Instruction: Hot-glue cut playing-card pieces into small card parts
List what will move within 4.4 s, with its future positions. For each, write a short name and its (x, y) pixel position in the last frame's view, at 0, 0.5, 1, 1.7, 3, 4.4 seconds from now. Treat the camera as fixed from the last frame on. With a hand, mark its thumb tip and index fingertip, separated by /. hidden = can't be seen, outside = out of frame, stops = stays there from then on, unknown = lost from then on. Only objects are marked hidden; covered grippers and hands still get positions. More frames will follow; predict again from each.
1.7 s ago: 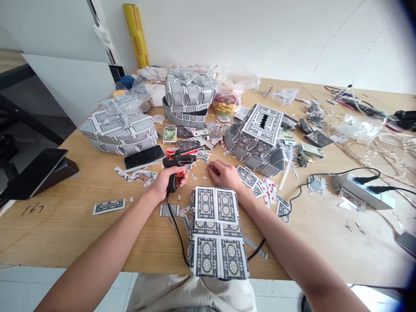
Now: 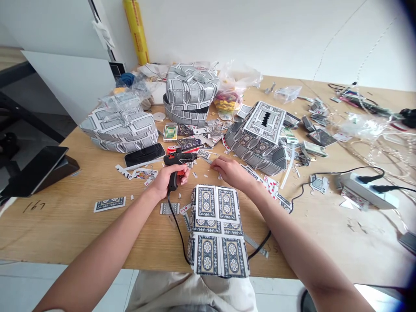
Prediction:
right hand: (217, 167)/(212, 170) (224, 173)/(212, 167) (219, 160)/(217, 161) (218, 158)/(218, 155) (225, 171)/(220, 168) (207, 169)/(210, 173)

